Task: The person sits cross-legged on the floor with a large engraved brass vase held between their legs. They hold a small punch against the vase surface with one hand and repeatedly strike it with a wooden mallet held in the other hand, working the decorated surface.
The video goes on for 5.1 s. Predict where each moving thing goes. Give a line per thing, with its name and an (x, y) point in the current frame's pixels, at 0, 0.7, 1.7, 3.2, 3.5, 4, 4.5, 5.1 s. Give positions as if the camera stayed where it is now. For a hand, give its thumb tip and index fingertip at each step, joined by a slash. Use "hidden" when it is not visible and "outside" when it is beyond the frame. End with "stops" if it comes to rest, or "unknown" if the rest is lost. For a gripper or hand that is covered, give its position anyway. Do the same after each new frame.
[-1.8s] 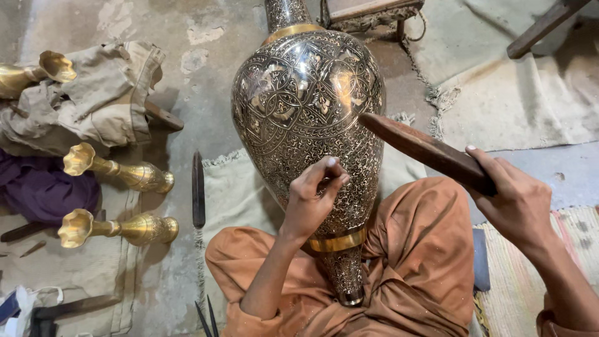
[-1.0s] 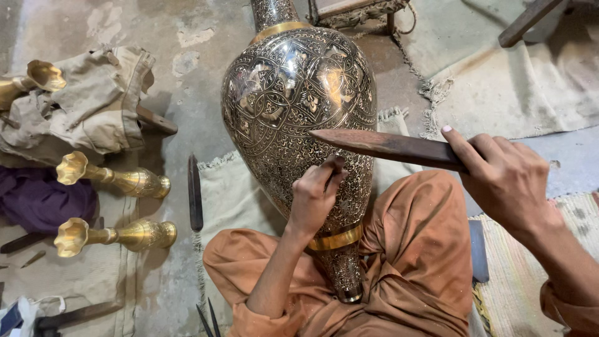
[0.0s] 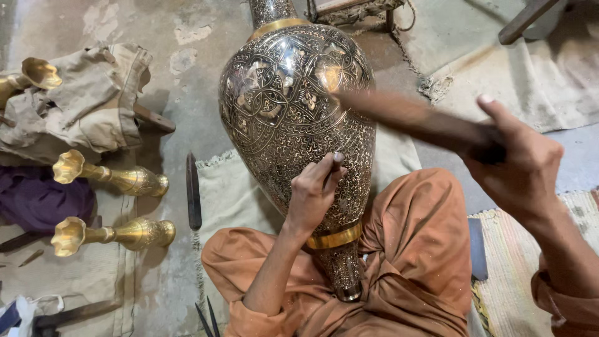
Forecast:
dark wooden mallet stick: (421, 124) (501, 77) (385, 148) (429, 124) (516, 79) (388, 143) (523, 86) (394, 135)
small metal punch: (336, 163) (339, 162) (343, 162) (343, 156) (344, 155) (345, 156) (349, 154) (352, 153)
left hand: (344, 172)/(339, 154) (342, 171)/(339, 154) (341, 172)/(345, 152) (343, 167)/(342, 145) (343, 167)/(341, 146) (347, 167)/(349, 150) (345, 169)/(352, 147) (345, 167)/(353, 147)
right hand: (458, 141)/(475, 104) (435, 147)/(464, 107) (440, 161)/(433, 133) (439, 153)/(448, 127) (443, 137)/(472, 110) (437, 150)/(435, 132) (446, 141)/(473, 112) (412, 164)/(423, 129)

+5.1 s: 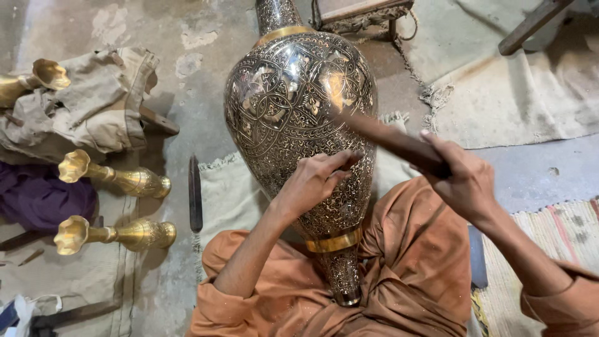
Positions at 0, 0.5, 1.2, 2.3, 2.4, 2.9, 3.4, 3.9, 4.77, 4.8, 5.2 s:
dark wooden mallet stick: (395, 141) (418, 156) (424, 161) (492, 150) (494, 157) (429, 167) (472, 165) (504, 148) (431, 176) (431, 176) (434, 171)
small metal punch: (354, 158) (357, 161) (362, 163) (362, 157) (361, 155) (366, 159) (363, 149) (369, 158) (255, 158) (253, 157) (242, 230)
left hand: (346, 172)/(354, 153) (349, 172)/(358, 152) (353, 173)/(370, 158) (357, 173)/(370, 149) (357, 172)/(368, 149) (357, 168)/(374, 157) (359, 167)/(370, 144) (358, 169)/(380, 152) (276, 157)/(267, 146) (270, 161)/(260, 151) (255, 229)/(248, 219)
right hand: (412, 171)/(424, 136) (418, 181)/(434, 148) (419, 191)/(447, 157) (452, 213)/(487, 190) (442, 207)/(468, 187) (434, 200)/(471, 164) (443, 217)/(465, 193) (447, 191)/(485, 174) (416, 208)/(439, 173) (414, 209)/(436, 175) (417, 205)/(433, 178)

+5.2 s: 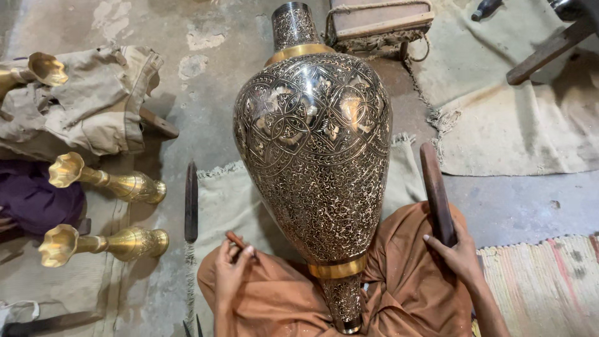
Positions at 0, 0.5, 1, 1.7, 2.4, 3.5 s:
dark wooden mallet stick: (437, 195) (438, 194) (439, 205) (424, 155) (454, 122) (417, 166)
small metal punch: (238, 242) (232, 243) (295, 205) (344, 172) (350, 168) (349, 168)
left hand: (252, 242)/(245, 231) (245, 246)/(237, 234) (311, 209)/(302, 198) (348, 184)/(348, 164) (348, 181)/(354, 163) (347, 178)/(351, 160)
right hand: (418, 228)/(435, 201) (418, 226)/(432, 205) (424, 234)/(435, 218) (463, 174)/(473, 142) (429, 181)/(454, 148) (448, 200)/(456, 160)

